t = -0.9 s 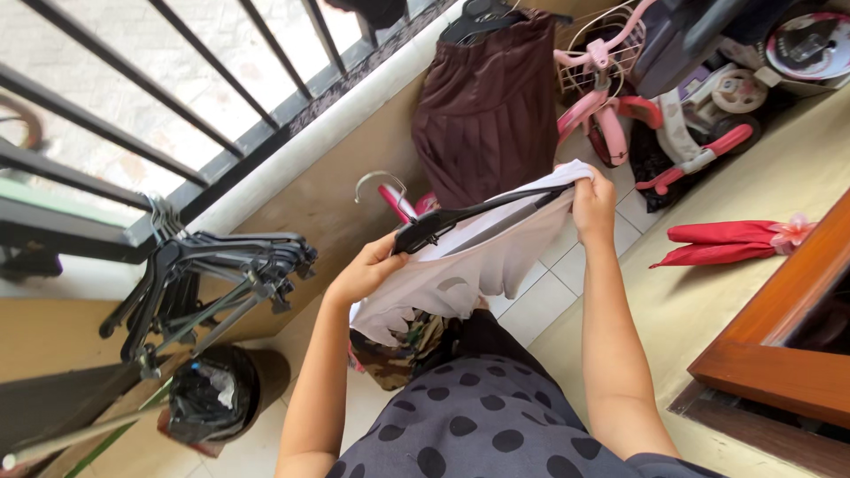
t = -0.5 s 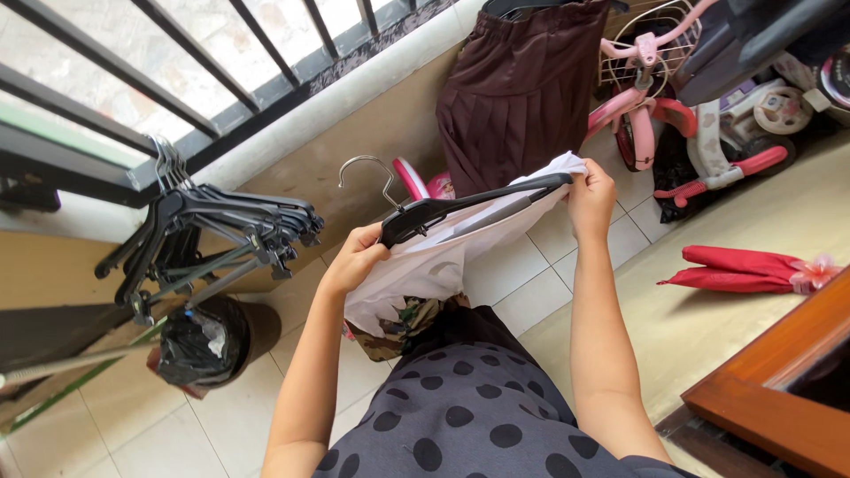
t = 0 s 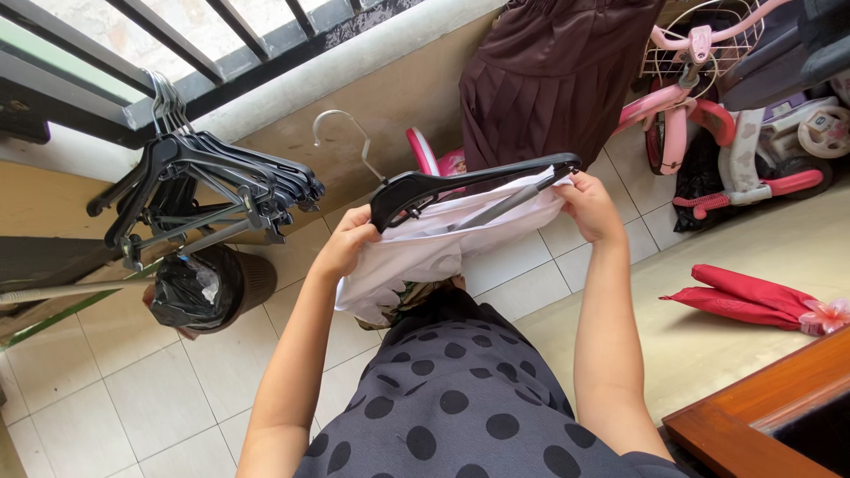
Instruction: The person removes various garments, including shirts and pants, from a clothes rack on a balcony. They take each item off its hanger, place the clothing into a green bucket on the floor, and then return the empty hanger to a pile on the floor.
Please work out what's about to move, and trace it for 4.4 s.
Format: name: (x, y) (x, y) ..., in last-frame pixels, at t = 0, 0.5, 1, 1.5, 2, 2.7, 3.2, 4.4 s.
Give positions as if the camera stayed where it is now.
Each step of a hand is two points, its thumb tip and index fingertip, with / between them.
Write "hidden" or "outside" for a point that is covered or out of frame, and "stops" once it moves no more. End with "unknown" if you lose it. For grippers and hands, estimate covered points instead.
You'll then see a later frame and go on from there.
white garment: (432, 252) (433, 258) (419, 236) (411, 218) (382, 255) (409, 237) (414, 248) (414, 248)
black hanger with gray bar: (412, 199) (438, 200) (524, 130) (512, 116) (505, 123) (503, 156) (349, 133) (218, 134)
left hand: (374, 236)/(395, 220) (408, 243)/(423, 211) (369, 227)/(362, 217) (337, 219)/(328, 206) (283, 309)/(295, 300) (394, 269)/(386, 248) (266, 252)/(257, 237) (196, 218)/(168, 193)
right hand: (556, 183)/(546, 177) (508, 169)/(520, 151) (529, 139)/(565, 142) (524, 139)/(530, 165) (516, 148)/(519, 173) (504, 183)/(507, 202) (361, 164)/(364, 140) (250, 145)/(230, 117)

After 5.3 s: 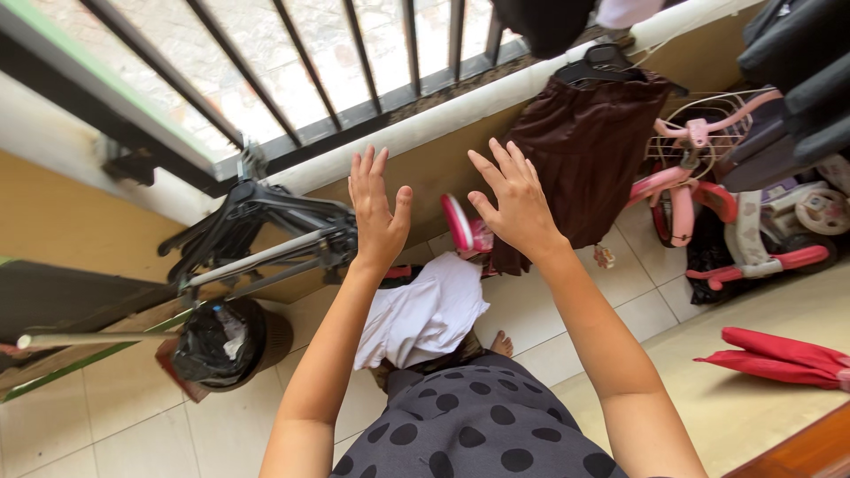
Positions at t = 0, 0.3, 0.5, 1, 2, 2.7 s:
left hand: (407, 187)/(385, 152) (488, 179)/(470, 145) (534, 180)/(521, 144) (640, 175)/(641, 136) outside outside
right hand: (472, 197)/(472, 152) (552, 184)/(559, 141) (604, 181)/(613, 140) (713, 189)/(737, 154) outside outside

